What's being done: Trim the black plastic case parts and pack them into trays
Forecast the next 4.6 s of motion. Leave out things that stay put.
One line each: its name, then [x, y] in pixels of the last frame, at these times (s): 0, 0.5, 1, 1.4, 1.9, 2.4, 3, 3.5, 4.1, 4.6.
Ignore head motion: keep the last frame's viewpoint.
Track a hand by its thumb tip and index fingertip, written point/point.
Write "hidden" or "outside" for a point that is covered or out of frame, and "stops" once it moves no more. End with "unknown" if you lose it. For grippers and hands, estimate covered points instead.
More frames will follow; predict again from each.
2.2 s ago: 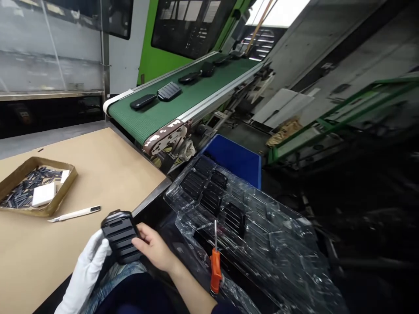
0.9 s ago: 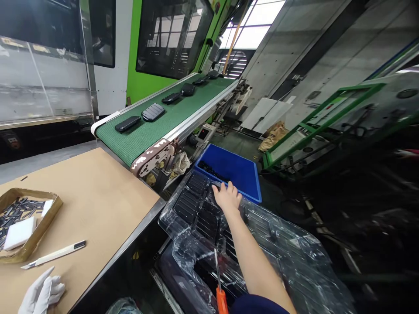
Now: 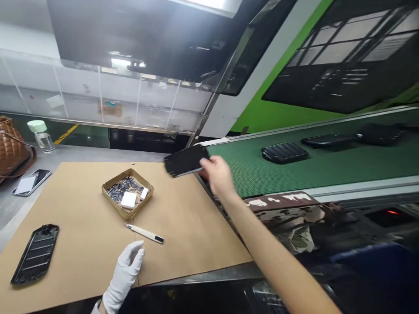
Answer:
black ribbed plastic case part: [187, 160] [96, 263] [99, 262] [90, 270] [83, 265] [86, 275] [81, 290] [82, 291] [81, 292] [86, 291]
white craft knife: [145, 233] [145, 233] [145, 233] [145, 233] [142, 233] [139, 233] [93, 272] [91, 275] [90, 275] [84, 268]
left hand: [144, 251]/[142, 241] [76, 256]/[108, 239] [95, 276]/[101, 266] [83, 265]/[99, 250] [77, 255]/[92, 244] [55, 260]/[83, 238] [58, 272]/[80, 251] [55, 276]/[77, 247] [58, 273]/[81, 249] [56, 280]/[76, 250]
right hand: [198, 163]/[195, 164] [102, 293]/[97, 272] [96, 274]/[103, 254] [104, 265]/[107, 247] [112, 238]/[105, 235] [134, 236]/[136, 235] [90, 280]/[82, 256] [88, 281]/[78, 259] [87, 282]/[77, 261] [85, 274]/[77, 250]

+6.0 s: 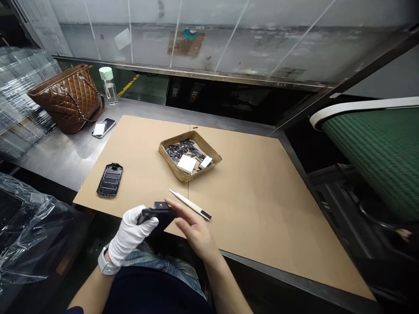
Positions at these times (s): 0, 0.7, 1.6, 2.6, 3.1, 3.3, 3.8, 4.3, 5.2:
black ribbed plastic case part: [157, 217] [153, 208] [155, 208] [153, 216] [139, 225] [136, 203] [140, 202] [143, 205] [143, 208]
white square sponge block: [187, 164] [185, 164] [166, 194] [184, 161] stops
left hand: [157, 217]/[153, 218] [153, 211]/[158, 206] [155, 209]/[160, 208] [157, 223]/[162, 213] [131, 206]/[145, 206] [140, 204]/[138, 189] [146, 209]/[140, 190] [153, 212]/[146, 190] [155, 214]/[149, 196]
right hand: [174, 212]/[164, 199] [184, 170]/[184, 159] [161, 207]/[157, 195] [178, 170]/[177, 162] [189, 182]/[191, 172] [185, 184]/[186, 173] [146, 215]/[148, 193] stops

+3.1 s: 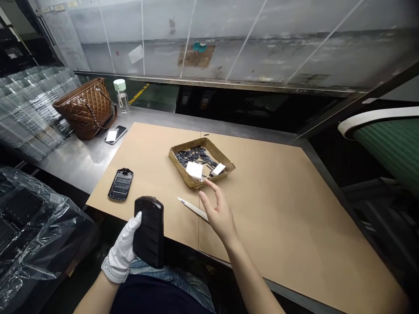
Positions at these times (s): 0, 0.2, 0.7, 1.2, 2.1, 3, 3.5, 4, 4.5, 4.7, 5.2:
black ribbed plastic case part: [149, 231] [146, 208] [149, 208] [152, 211] [153, 214] [156, 211] [156, 211] [178, 236] [180, 231] [180, 233] [179, 227]
left hand: [141, 211]/[155, 213] [150, 209]/[147, 195] [156, 215]/[150, 196] [164, 218]/[156, 196] [165, 221]/[159, 203] [151, 207]/[164, 203] [150, 204]/[165, 200] [167, 229]/[170, 239] [167, 232]/[163, 241] [170, 234]/[164, 244] [170, 230]/[165, 240]
right hand: [201, 190]/[202, 180] [196, 192]/[198, 181] [156, 222]/[158, 200] [155, 223]/[156, 202] [155, 221]/[159, 200] [161, 228]/[164, 229] [159, 231]/[162, 227] [181, 240]/[182, 233] [177, 236]/[185, 231] [173, 242]/[180, 233] [173, 232]/[177, 224]

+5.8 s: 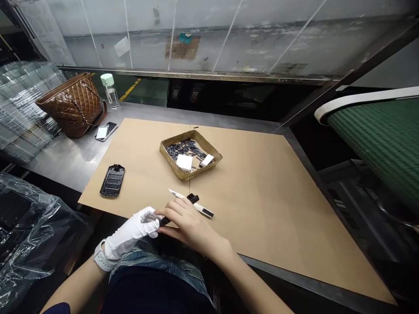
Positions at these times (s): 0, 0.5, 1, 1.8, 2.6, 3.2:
black ribbed plastic case part: [175, 213] [174, 213] [175, 212] [170, 221] [164, 211] [160, 217]
left hand: [162, 221]/[161, 219] [163, 222]/[164, 215] [164, 219]/[168, 210] [157, 222]/[171, 217] [163, 216]/[165, 212] [166, 218]/[167, 220]
right hand: [157, 227]/[156, 215] [155, 227]/[150, 210] [154, 228]/[149, 209] [174, 224]/[166, 211] [164, 211]/[169, 206] [164, 204]/[170, 211]

